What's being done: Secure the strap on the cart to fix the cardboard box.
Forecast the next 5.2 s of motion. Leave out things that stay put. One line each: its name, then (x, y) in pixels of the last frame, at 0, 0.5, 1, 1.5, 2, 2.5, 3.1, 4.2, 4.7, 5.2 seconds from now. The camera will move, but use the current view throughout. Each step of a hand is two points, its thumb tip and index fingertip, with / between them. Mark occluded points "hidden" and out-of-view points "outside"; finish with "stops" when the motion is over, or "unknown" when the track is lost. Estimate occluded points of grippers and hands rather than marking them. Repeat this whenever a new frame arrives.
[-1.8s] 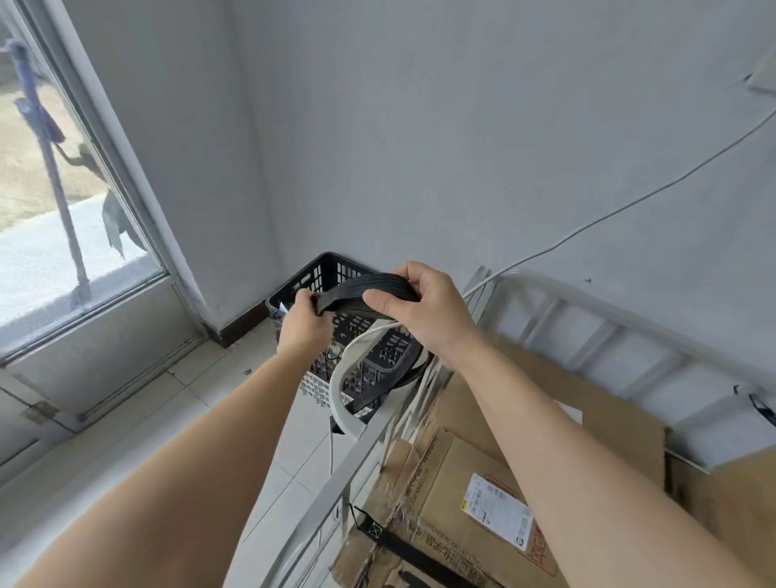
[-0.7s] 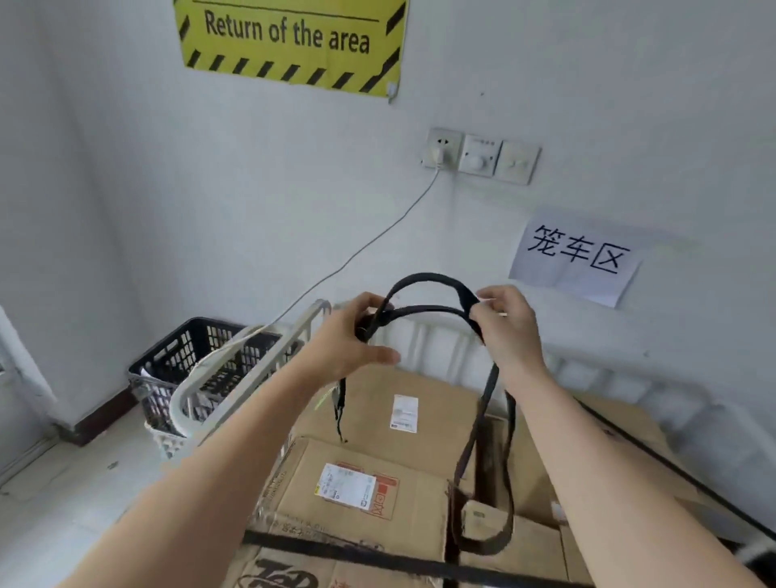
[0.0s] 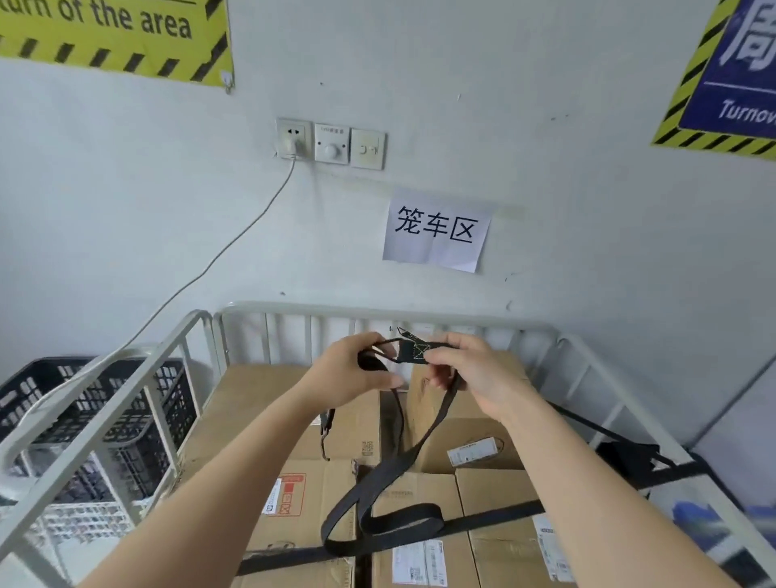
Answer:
black elastic strap with hooks: (394, 467) (504, 421) (550, 393) (541, 403) (545, 395) (543, 397) (545, 401) (485, 397) (487, 404) (182, 466)
left hand: (400, 382)/(394, 361) (539, 394)/(533, 389) (555, 385)/(543, 405) (547, 397)/(546, 407) (554, 384)/(555, 393) (557, 381)/(557, 390) (557, 387)/(557, 396) (482, 401)/(475, 409) (390, 432)/(371, 436) (126, 494)/(118, 493)
right hand: (424, 359)/(421, 355) (533, 342)/(531, 335) (606, 346)/(604, 344) (601, 385)/(602, 385) (584, 391)/(585, 392) (579, 386)/(573, 386) (572, 387)/(571, 383) (508, 384)/(505, 390) (390, 419)/(404, 425) (197, 473)/(224, 475)

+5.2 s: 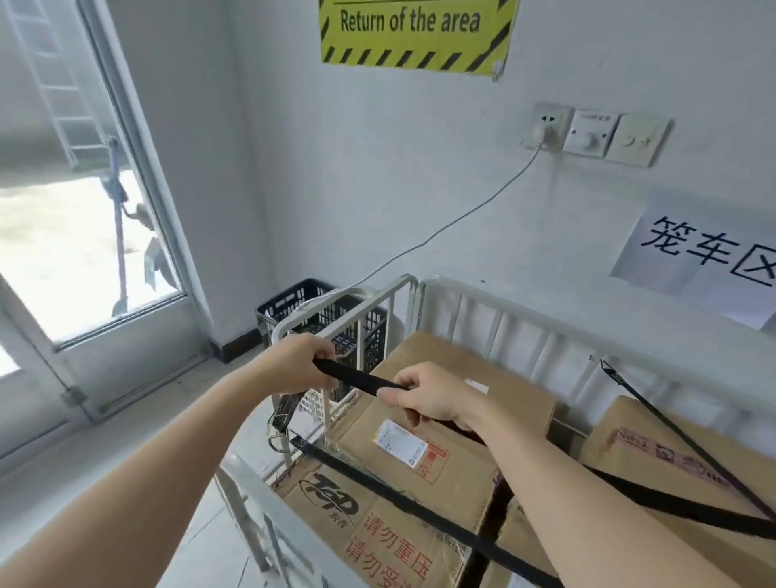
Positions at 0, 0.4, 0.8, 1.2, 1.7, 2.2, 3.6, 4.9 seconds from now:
black elastic strap with hooks: (367, 382) (278, 354) (268, 326) (274, 349) (276, 384) (287, 398) (336, 393) (430, 406)
left hand: (331, 382)/(327, 378) (229, 333)/(233, 336) (190, 311)/(201, 314) (201, 332)/(200, 342) (229, 360)/(218, 380) (225, 378)/(235, 371) (273, 329)/(277, 332) (463, 344)/(462, 353)
right hand: (375, 392)/(392, 406) (289, 365)/(300, 372) (285, 338)/(293, 343) (290, 354)/(294, 359) (292, 388)/(294, 391) (288, 390)/(289, 397) (352, 361)/(353, 360) (478, 342)/(474, 346)

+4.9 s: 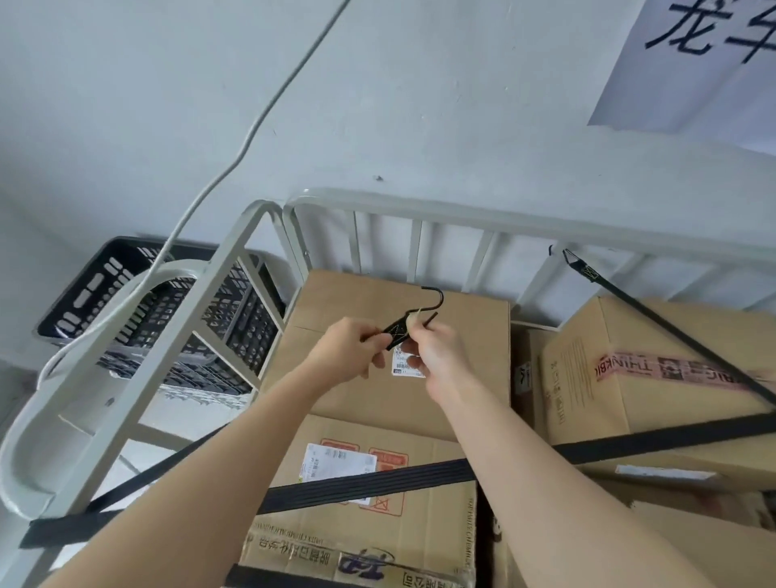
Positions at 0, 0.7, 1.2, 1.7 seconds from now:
black elastic strap with hooks: (364, 485) (492, 473) (549, 476) (541, 480)
left hand: (384, 335)/(386, 355) (468, 278)/(472, 292) (472, 271)/(475, 281) (456, 276)/(460, 287)
right hand: (406, 317)/(402, 331) (480, 274)/(477, 279) (486, 263)/(484, 270) (469, 268)/(466, 274)

